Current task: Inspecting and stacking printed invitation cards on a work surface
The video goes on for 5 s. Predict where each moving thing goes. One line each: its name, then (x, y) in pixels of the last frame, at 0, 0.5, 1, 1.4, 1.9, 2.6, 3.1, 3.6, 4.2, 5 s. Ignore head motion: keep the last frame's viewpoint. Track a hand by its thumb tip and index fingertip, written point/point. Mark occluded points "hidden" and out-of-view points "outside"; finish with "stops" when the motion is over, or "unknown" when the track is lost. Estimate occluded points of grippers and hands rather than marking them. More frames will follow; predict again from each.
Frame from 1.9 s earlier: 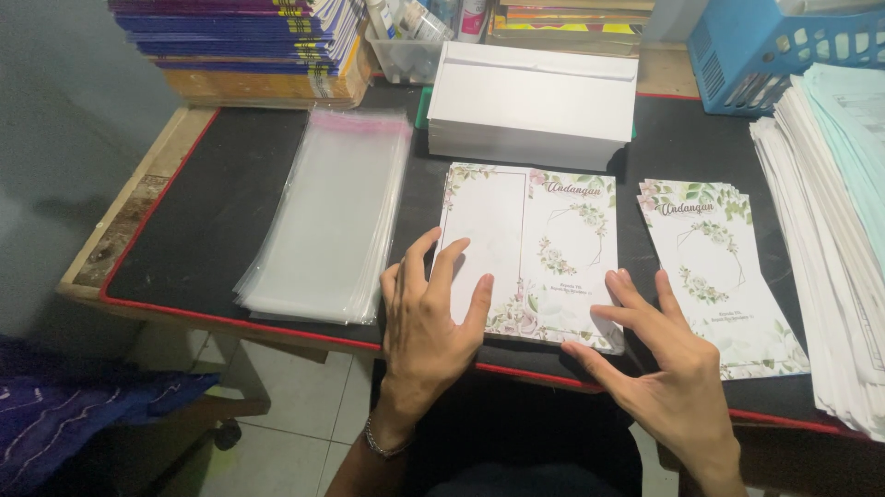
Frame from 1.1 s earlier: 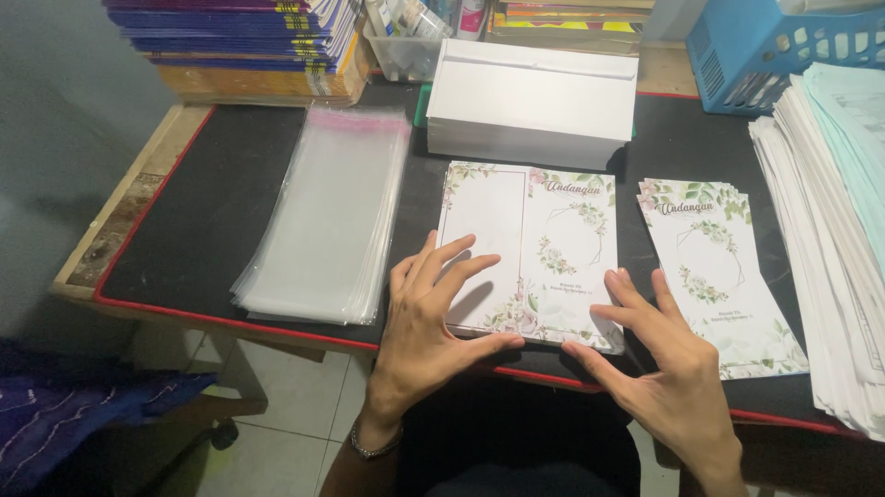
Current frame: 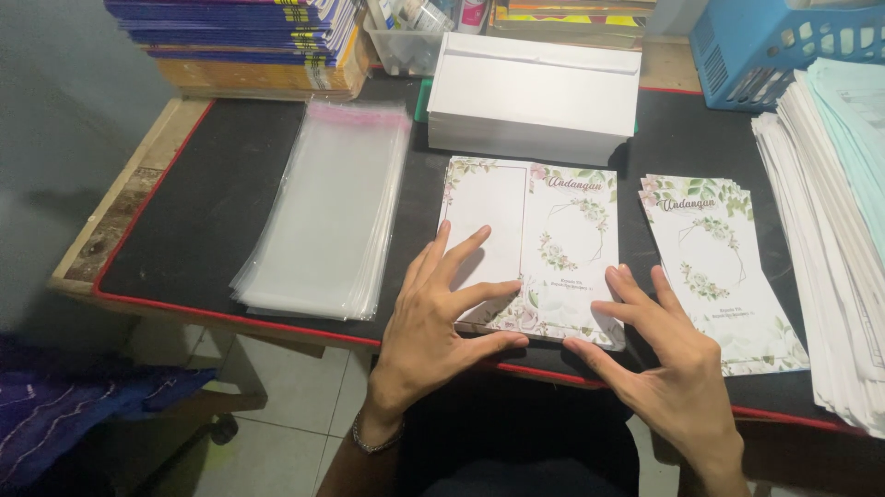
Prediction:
floral folded invitation card: (712, 272) (712, 272) (712, 272) (712, 272) (712, 272) (712, 272) (704, 279) (704, 288) (702, 289) (557, 364)
left hand: (526, 345)/(521, 291) (526, 343)/(527, 292) (526, 343)/(527, 294) (527, 343)/(526, 294) (527, 344)/(525, 293) (527, 344)/(523, 294) (525, 344)/(522, 295) (526, 344)/(523, 293) (526, 346)/(523, 294) (561, 470)/(568, 291)
right hand: (571, 350)/(594, 308) (569, 350)/(594, 308) (570, 350)/(594, 309) (570, 350)/(594, 308) (570, 352)/(595, 309) (669, 332)/(729, 275) (664, 330)/(728, 277) (672, 332)/(744, 276) (730, 311)/(771, 274) (612, 369)/(609, 340)

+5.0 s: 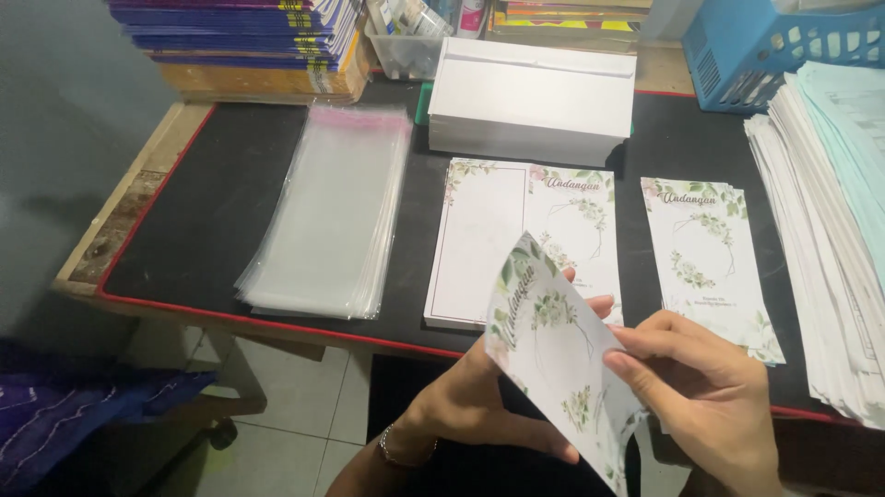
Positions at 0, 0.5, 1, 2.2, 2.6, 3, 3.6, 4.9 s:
floral folded invitation card: (560, 352) (555, 340) (607, 293) (573, 234) (545, 235) (537, 245) stops
left hand: (565, 455)/(569, 283) (568, 430)/(591, 320) (545, 360)/(495, 246) (478, 305)/(468, 235) (462, 272)/(452, 235) (456, 278)/(450, 240) (479, 279)/(462, 244) (520, 339)/(489, 250)
right hand: (613, 361)/(609, 333) (609, 357)/(612, 352) (639, 366)/(685, 310) (633, 310)/(721, 254) (598, 298)/(615, 266) (586, 302)/(599, 278) (556, 343)/(578, 283) (556, 338)/(572, 285)

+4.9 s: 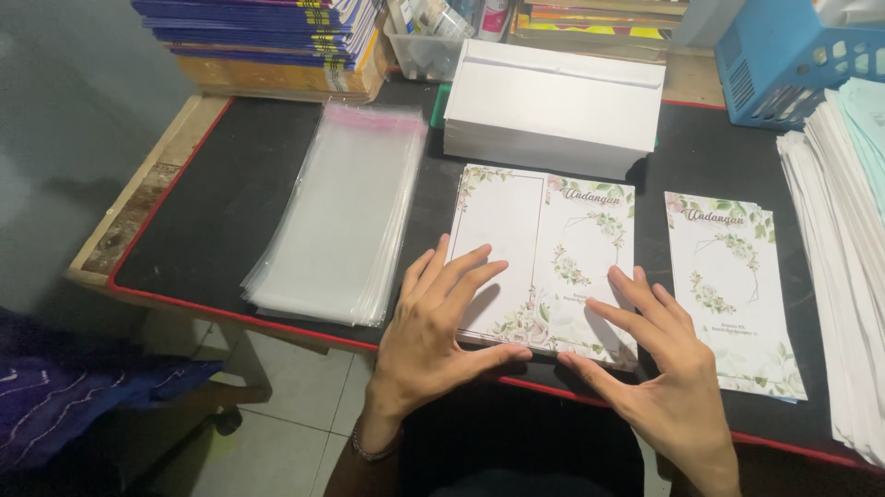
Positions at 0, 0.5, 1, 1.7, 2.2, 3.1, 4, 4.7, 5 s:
floral folded invitation card: (730, 287) (730, 287) (730, 287) (730, 287) (730, 287) (722, 286) (712, 288) (734, 272) (736, 267)
right hand: (566, 360)/(586, 307) (566, 364)/(589, 307) (566, 364)/(593, 303) (568, 368)/(591, 311) (569, 367)/(595, 311) (680, 346)/(748, 289) (682, 357)/(758, 287) (778, 307)/(813, 302) (794, 300)/(823, 311)

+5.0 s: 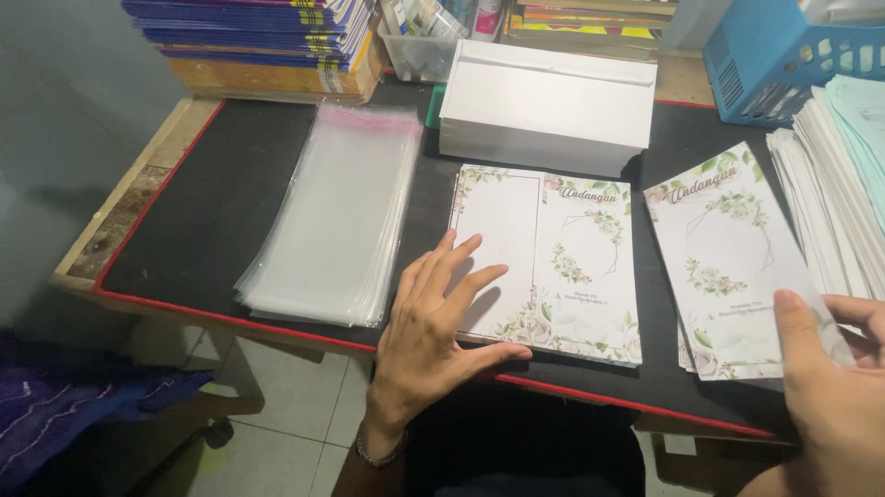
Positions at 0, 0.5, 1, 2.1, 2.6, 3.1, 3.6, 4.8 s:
floral folded invitation card: (736, 258) (572, 307) (509, 318) (551, 256) (566, 232) (545, 253) stops
left hand: (530, 357)/(503, 272) (532, 384)/(506, 343) (509, 442)/(541, 349) (499, 343)/(474, 256) (467, 291)/(456, 248) (480, 286)/(458, 265) (519, 355)/(496, 270) (523, 351)/(491, 270)
right hand: (793, 291)/(821, 301) (643, 338)/(646, 335) (581, 346)/(581, 374) (576, 381)/(610, 308) (589, 349)/(653, 267) (574, 363)/(596, 293) (571, 363)/(593, 303) (572, 365)/(588, 319)

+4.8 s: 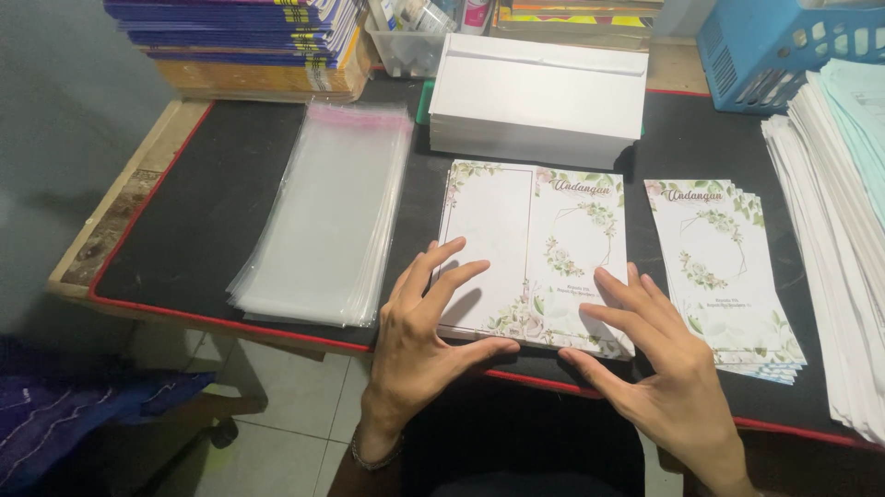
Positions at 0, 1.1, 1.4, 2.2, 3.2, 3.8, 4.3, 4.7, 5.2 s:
floral folded invitation card: (715, 266) (715, 266) (715, 266) (715, 266) (715, 266) (715, 266) (715, 266) (695, 269) (705, 279)
left hand: (518, 348)/(484, 267) (525, 346)/(531, 307) stops
right hand: (567, 360)/(582, 314) (566, 359)/(575, 317) (566, 360)/(575, 318) (567, 359)/(575, 319) (572, 353)/(578, 320) (663, 313)/(676, 286) (667, 334)/(749, 279) (679, 334)/(766, 275) (680, 353)/(769, 276)

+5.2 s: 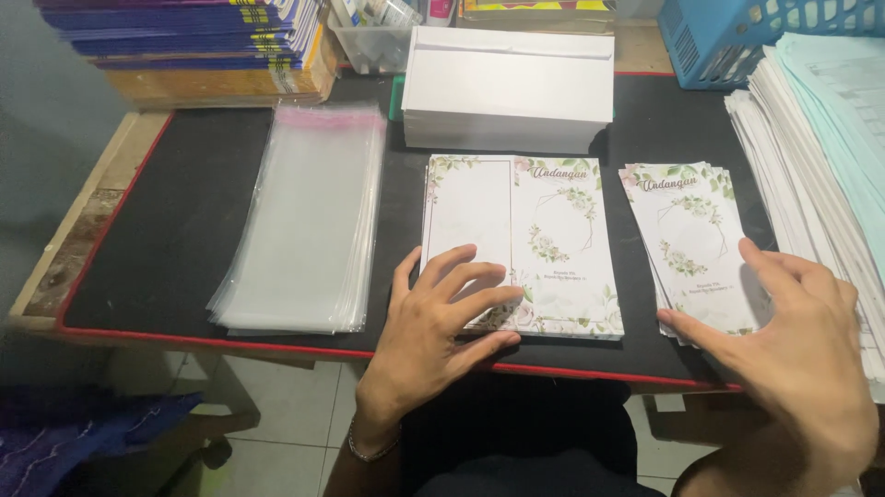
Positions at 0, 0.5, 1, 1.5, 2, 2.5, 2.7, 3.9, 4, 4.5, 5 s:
floral folded invitation card: (691, 247) (690, 245) (740, 221) (549, 295) (508, 310) (455, 340) (442, 334) (523, 241) (517, 240) (497, 252) (529, 224)
left hand: (517, 337)/(519, 297) (516, 337)/(519, 297) (516, 338)/(519, 297) (507, 346)/(490, 282) (496, 390)/(469, 321) (466, 381)/(450, 258) (431, 378)/(429, 264) (424, 293)/(387, 213) (421, 296)/(387, 218) (435, 312)/(403, 222) (429, 269)/(434, 242)
right hand: (667, 323)/(745, 241) (672, 311)/(752, 242) (763, 273)/(813, 256) (608, 325)/(609, 285) (578, 324)/(591, 297) (530, 359)/(539, 366) (513, 364)/(532, 379) (603, 304)/(638, 233) (594, 307)/(634, 228) (535, 326)/(553, 245) (599, 282)/(617, 239)

